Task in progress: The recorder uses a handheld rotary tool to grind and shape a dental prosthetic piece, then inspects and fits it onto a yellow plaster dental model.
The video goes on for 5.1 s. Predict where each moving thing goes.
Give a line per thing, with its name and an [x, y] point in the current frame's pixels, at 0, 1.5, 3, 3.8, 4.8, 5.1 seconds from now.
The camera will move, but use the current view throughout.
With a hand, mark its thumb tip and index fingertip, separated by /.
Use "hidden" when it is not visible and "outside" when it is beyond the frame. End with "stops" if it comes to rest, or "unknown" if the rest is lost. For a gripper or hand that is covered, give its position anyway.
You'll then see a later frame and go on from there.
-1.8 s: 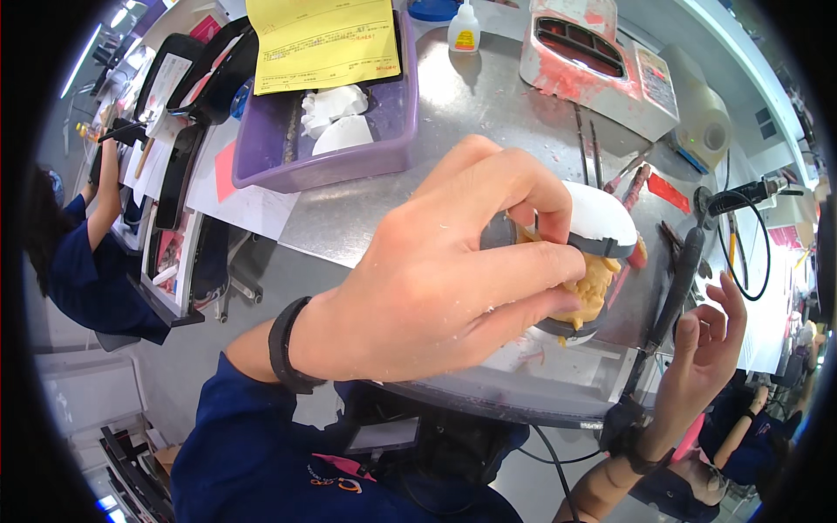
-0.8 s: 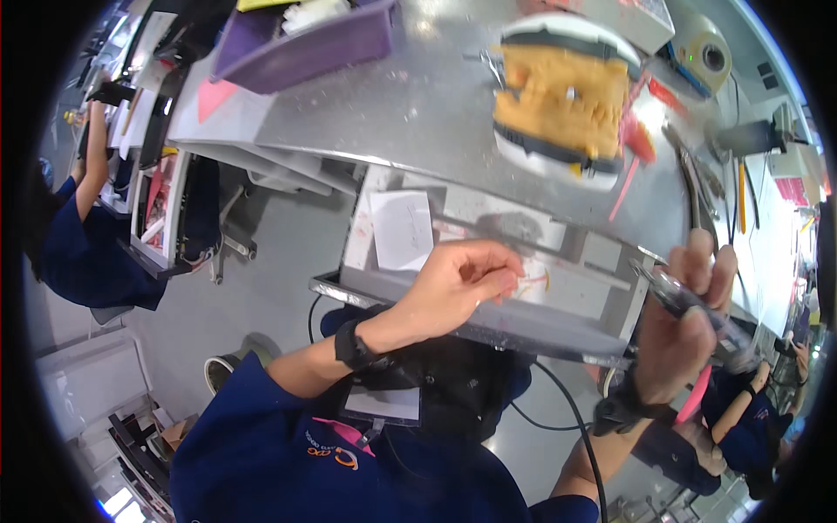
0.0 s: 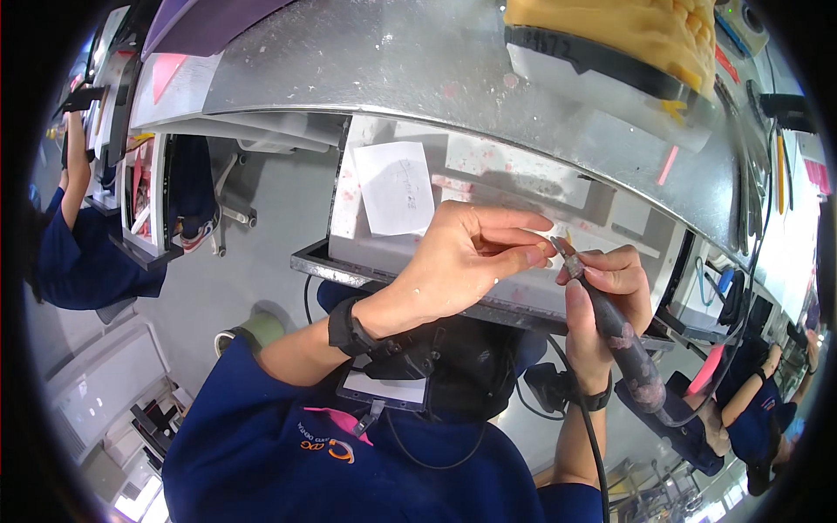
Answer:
metal grinding bur: [558, 246] [538, 246] [549, 251] [547, 248] [539, 250] [548, 246]
left hand: [535, 251]/[549, 230] [525, 258]/[539, 225] [531, 249]/[545, 231] [528, 260]/[543, 235] stops
right hand: [567, 286]/[587, 277] [551, 278]/[568, 270] [553, 286]/[575, 280] [556, 283]/[575, 277] stops

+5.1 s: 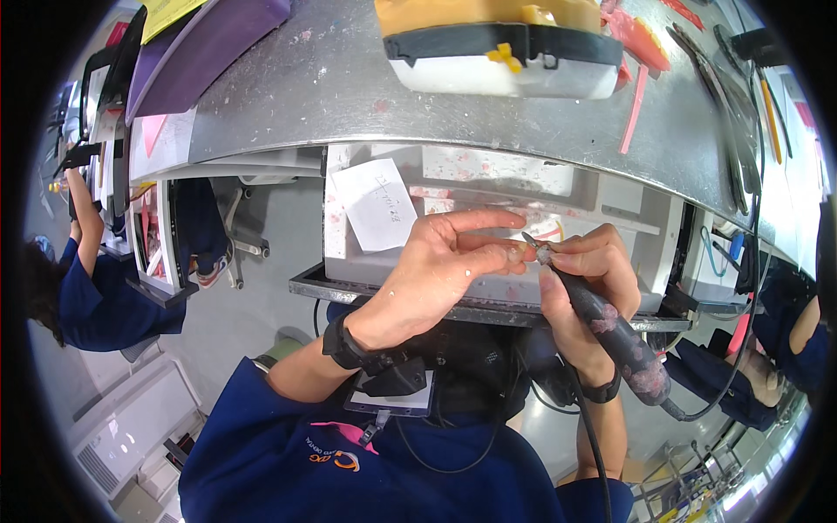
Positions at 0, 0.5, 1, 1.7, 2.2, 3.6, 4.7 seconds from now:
dark handheld rotary tool: [617, 337] [619, 337] [620, 335] [616, 334] [621, 336] [628, 333] [664, 329]
metal grinding bur: [530, 239] [532, 239] [533, 240] [528, 243] [531, 241] [537, 244] [550, 282]
left hand: [509, 255]/[523, 226] [511, 253]/[525, 223] [514, 258]/[526, 224] [515, 258]/[521, 220] [514, 259]/[522, 222] [514, 260]/[517, 208] [509, 257]/[524, 249]
right hand: [543, 278]/[559, 263] [541, 280]/[558, 263] [546, 278]/[565, 265] [541, 280]/[559, 265] [545, 279]/[564, 267] [553, 280]/[569, 264] [596, 284]/[599, 284]

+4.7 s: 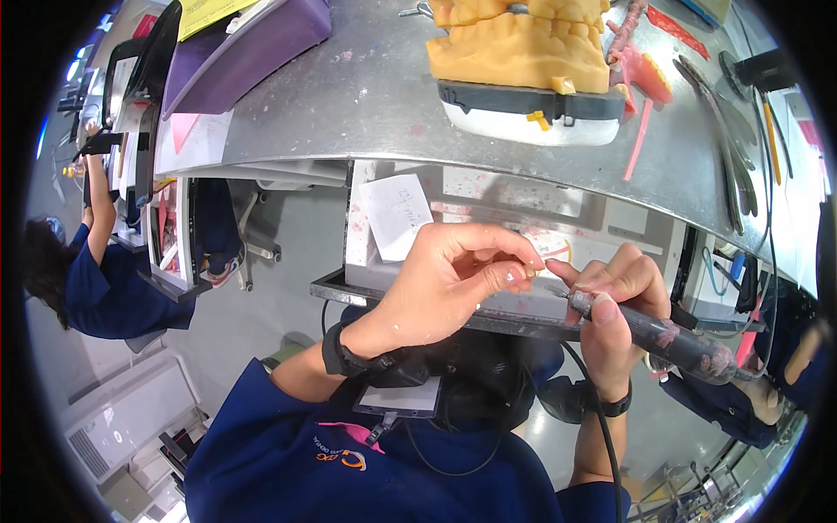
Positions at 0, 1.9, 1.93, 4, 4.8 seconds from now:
dark handheld rotary tool: [660, 337] [664, 336] [664, 337] [754, 337] [765, 181]
small prosthetic tooth: [534, 272] [528, 284] [528, 284] hidden [669, 147]
metal grinding bur: [557, 293] [540, 290] [540, 290] [686, 262] [759, 177]
left hand: [521, 270]/[535, 263] [520, 277]/[527, 273] [519, 278]/[527, 273] [633, 246]/[643, 232] [202, 208]/[214, 227]
right hand: [599, 296]/[602, 297] [572, 294]/[585, 296] [573, 295]/[585, 296] [743, 274]/[740, 292] [762, 201]/[762, 191]

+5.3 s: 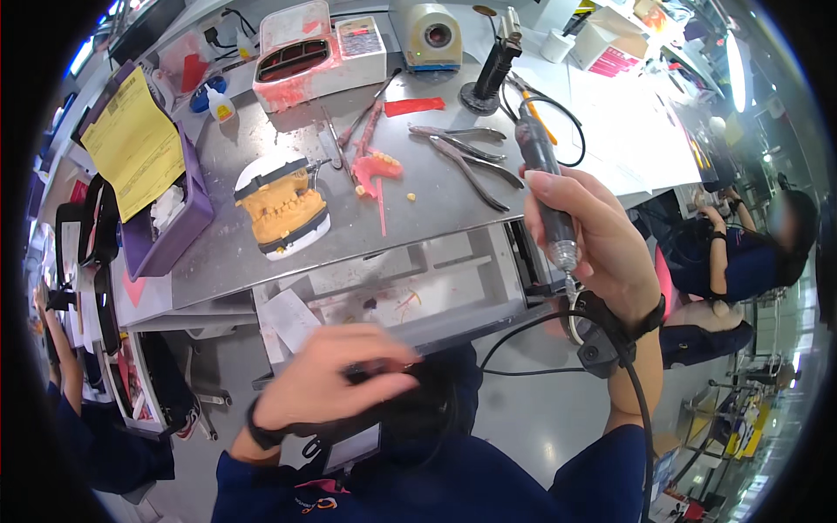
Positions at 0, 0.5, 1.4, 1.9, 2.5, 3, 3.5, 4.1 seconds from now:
dark handheld rotary tool: [547, 190] [606, 235] [288, 447] [330, 320] [579, 194] [550, 168] [553, 177] [553, 177]
black plastic box: hidden hidden [125, 38] [125, 38] [125, 38] [150, 24] hidden hidden
metal grinding bur: [526, 99] [604, 127] hidden hidden [243, 172] stops
left hand: [405, 378]/[407, 361] [438, 434]/[476, 420] [416, 329]/[407, 317] [297, 331]/[295, 309] [126, 72]/[123, 78] [138, 36]/[134, 22] unknown
right hand: [544, 174]/[521, 184] [626, 238]/[605, 206] [403, 301]/[417, 287] [521, 189]/[524, 210] [574, 138]/[583, 169] [555, 144]/[568, 164] [585, 136]/[603, 146] [630, 157]/[638, 158]

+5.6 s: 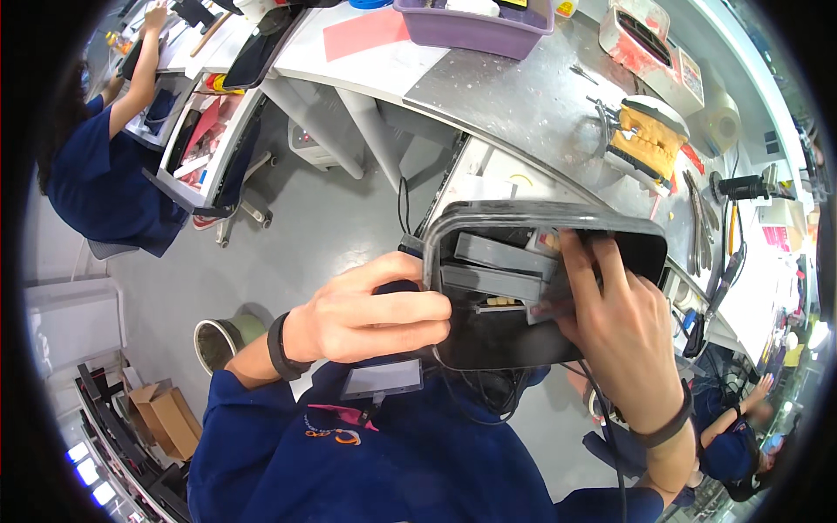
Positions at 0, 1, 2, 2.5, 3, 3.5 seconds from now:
black plastic box: [539, 288] [542, 289] [543, 292] [538, 296] [524, 300] [515, 309]
pale pink paper piece: hidden [554, 295] [536, 276] [495, 273] stops
gray plastic bur case: [504, 256] [505, 288] [484, 316] stops
left hand: [423, 327]/[437, 318] [446, 308]/[457, 303] [437, 307]/[454, 308] [439, 312]/[452, 315] [427, 306]/[447, 314] [433, 318]/[443, 319]
right hand: [583, 312]/[575, 248] [559, 332]/[567, 253] [600, 278]/[595, 266] [657, 267]/[654, 256] [567, 295]/[574, 299] [544, 315]/[550, 315]

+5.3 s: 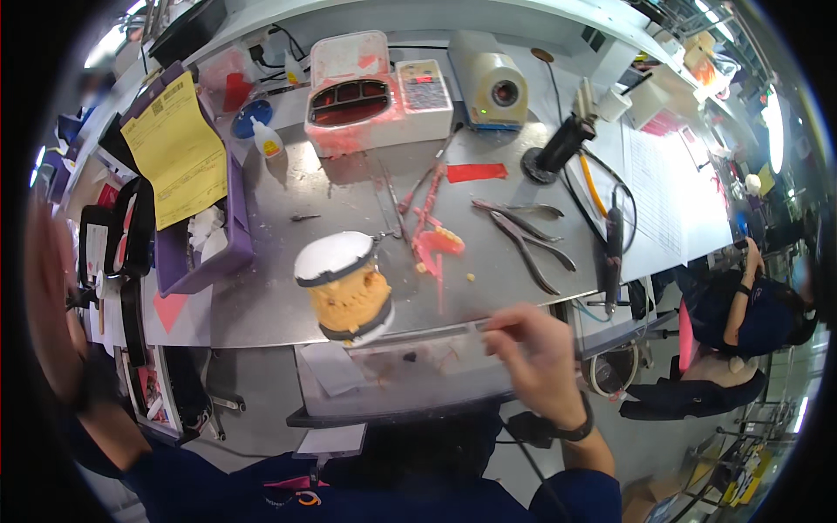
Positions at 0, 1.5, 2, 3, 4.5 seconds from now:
dark handheld rotary tool: [613, 255] [586, 321] [569, 332] [616, 221] [583, 203]
thin metal bur: [476, 328] [512, 346] [492, 361] hidden hidden
right hand: [480, 337]/[485, 328] [625, 309]/[606, 309] [599, 325]/[590, 319] [603, 226]/[615, 231] [544, 413]/[555, 417]

